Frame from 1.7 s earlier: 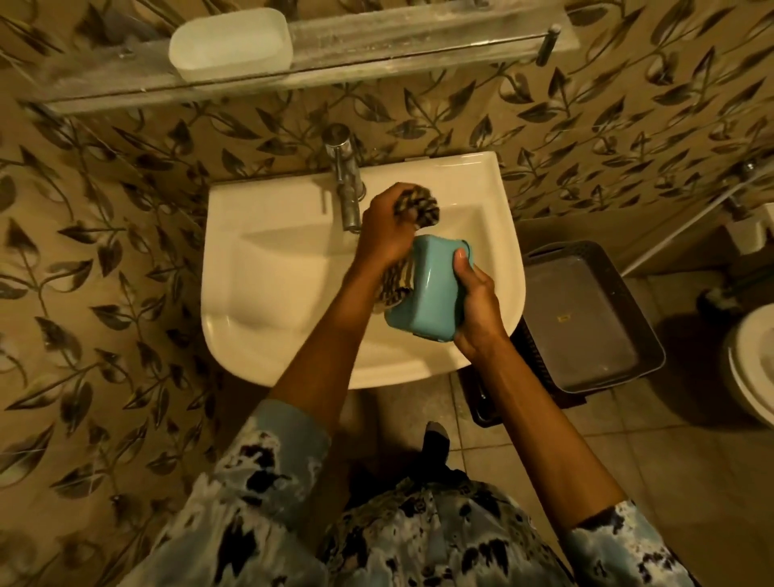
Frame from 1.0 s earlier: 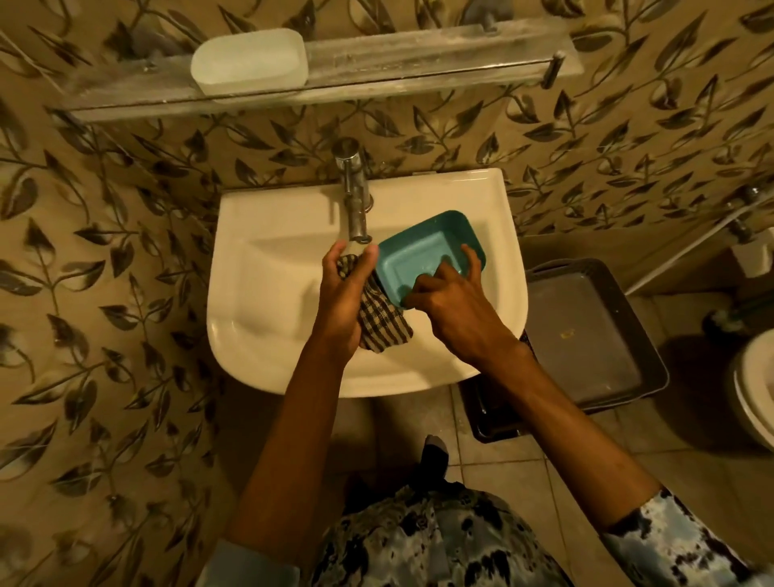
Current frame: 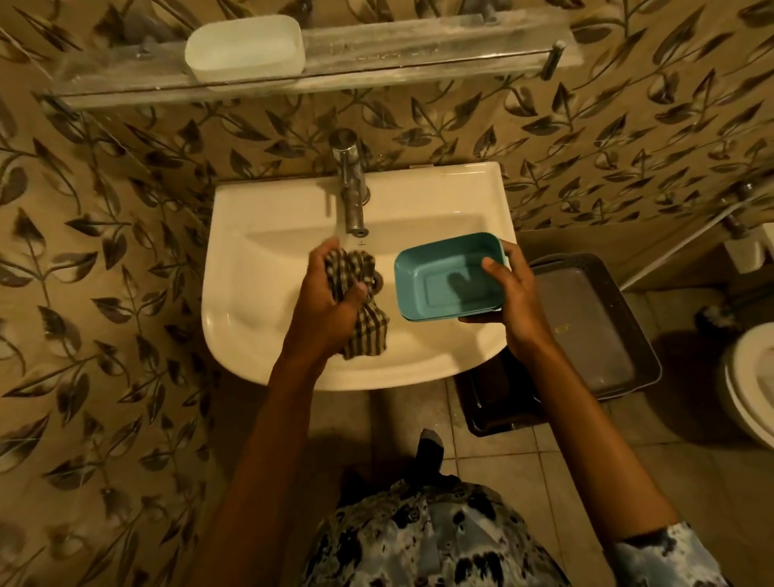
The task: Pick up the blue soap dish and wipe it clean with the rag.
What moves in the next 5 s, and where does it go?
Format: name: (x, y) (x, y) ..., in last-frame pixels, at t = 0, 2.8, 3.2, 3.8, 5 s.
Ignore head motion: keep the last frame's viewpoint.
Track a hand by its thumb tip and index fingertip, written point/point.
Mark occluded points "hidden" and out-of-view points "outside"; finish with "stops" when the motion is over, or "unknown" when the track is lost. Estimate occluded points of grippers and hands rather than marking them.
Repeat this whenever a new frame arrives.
blue soap dish: (450, 277) hidden (462, 287) (453, 294) (440, 284)
checkered rag: (359, 303) (460, 327) (456, 315) (439, 329) (442, 309)
left hand: (359, 286)/(342, 241) (496, 302)/(502, 287) (441, 312)/(456, 300) (424, 320)/(438, 315) (432, 282)/(452, 280)

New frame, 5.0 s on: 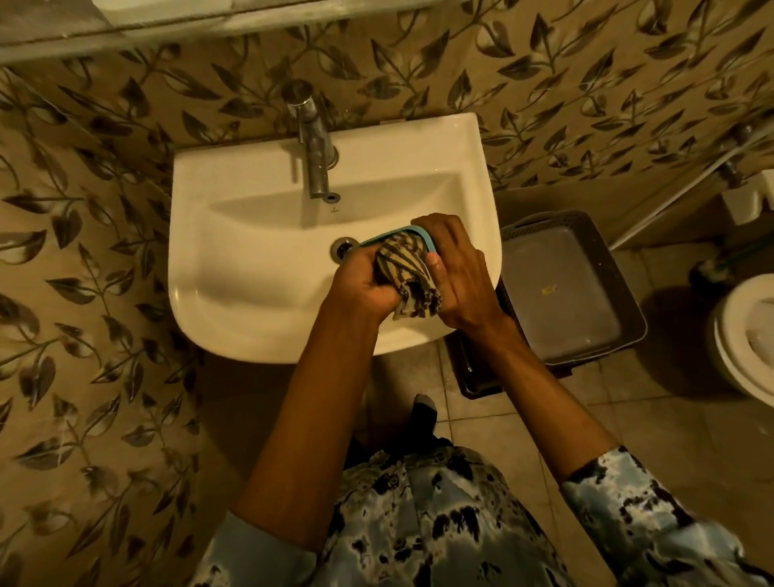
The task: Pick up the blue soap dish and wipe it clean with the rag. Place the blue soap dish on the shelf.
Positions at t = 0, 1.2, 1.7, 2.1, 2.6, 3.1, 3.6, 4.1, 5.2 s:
blue soap dish: (402, 248) (422, 239) (424, 237) (457, 285) (418, 248) (433, 261) (431, 256) (427, 256) (335, 21)
checkered rag: (408, 275) (424, 253) (457, 251) (450, 247) (393, 242) (342, 237) (296, 233) (257, 140) (238, 161)
left hand: (394, 246)/(417, 243) (421, 237)/(427, 229) (448, 233)/(464, 221) (433, 289)/(461, 249) (434, 289)/(420, 283) (415, 291)/(413, 263) (288, 211)/(292, 188) (231, 130)/(240, 120) (298, 108)/outside
right hand: (427, 247)/(415, 221) (459, 249)/(458, 216) (466, 253)/(469, 212) (473, 221)/(454, 219) (452, 221)/(438, 199) (471, 230)/(449, 219) (479, 229)/(463, 215) (474, 232)/(456, 213) outside

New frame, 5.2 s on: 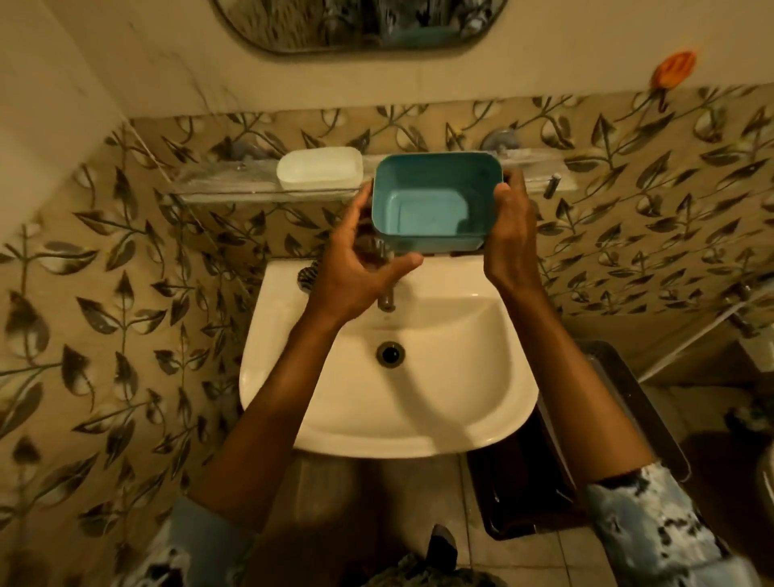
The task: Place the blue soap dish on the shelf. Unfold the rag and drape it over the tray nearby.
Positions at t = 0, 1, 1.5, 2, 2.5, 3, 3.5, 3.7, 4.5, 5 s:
blue soap dish: (437, 201) (427, 143) (427, 150) stops
checkered rag: (308, 277) (308, 277) (308, 277) (335, 271) (340, 272) (348, 313) (404, 360) (406, 377) (429, 259) (528, 223)
left hand: (417, 253)/(373, 182) (404, 157)/(391, 144) (367, 162)/(359, 133) (326, 294)/(312, 268) (340, 285)/(328, 269) (358, 308)/(352, 297) (396, 327)/(411, 333) (398, 317)/(413, 331) (420, 266)/(414, 264) (438, 296)/(441, 327)
right hand: (499, 184)/(478, 175) (445, 137)/(456, 126) (468, 151)/(497, 105) (468, 354)/(476, 328) (454, 369)/(457, 347) (404, 339)/(412, 319) (415, 340)/(418, 314) (440, 350)/(437, 310) (465, 132)/(468, 156) outside

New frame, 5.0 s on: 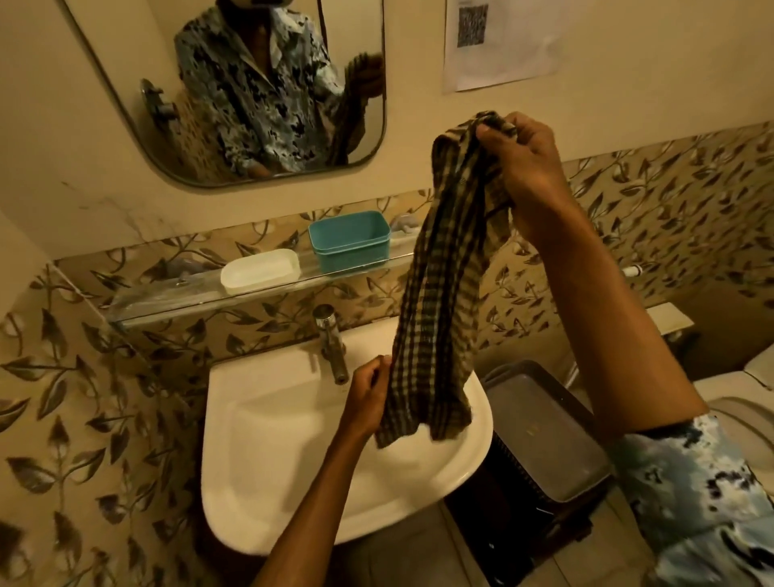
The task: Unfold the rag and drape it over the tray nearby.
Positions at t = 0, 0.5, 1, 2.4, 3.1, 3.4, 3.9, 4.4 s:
checkered rag: (445, 284) (470, 329) (428, 341) (427, 366) (518, 332) (573, 372) (567, 399) (569, 389)
left hand: (391, 354)/(400, 380) (385, 385)/(392, 377) (360, 341)/(372, 343) (421, 320)/(446, 330) (461, 305)/(465, 312) (533, 325)/(532, 329) (537, 360)/(534, 362) (531, 364)/(528, 365)
right hand: (480, 125)/(474, 134) (546, 200)/(559, 199) (499, 254)/(494, 264) (488, 383)/(490, 367) (593, 324)/(600, 328) (642, 368)/(651, 372) (613, 416)/(613, 405) (606, 419)/(600, 413)

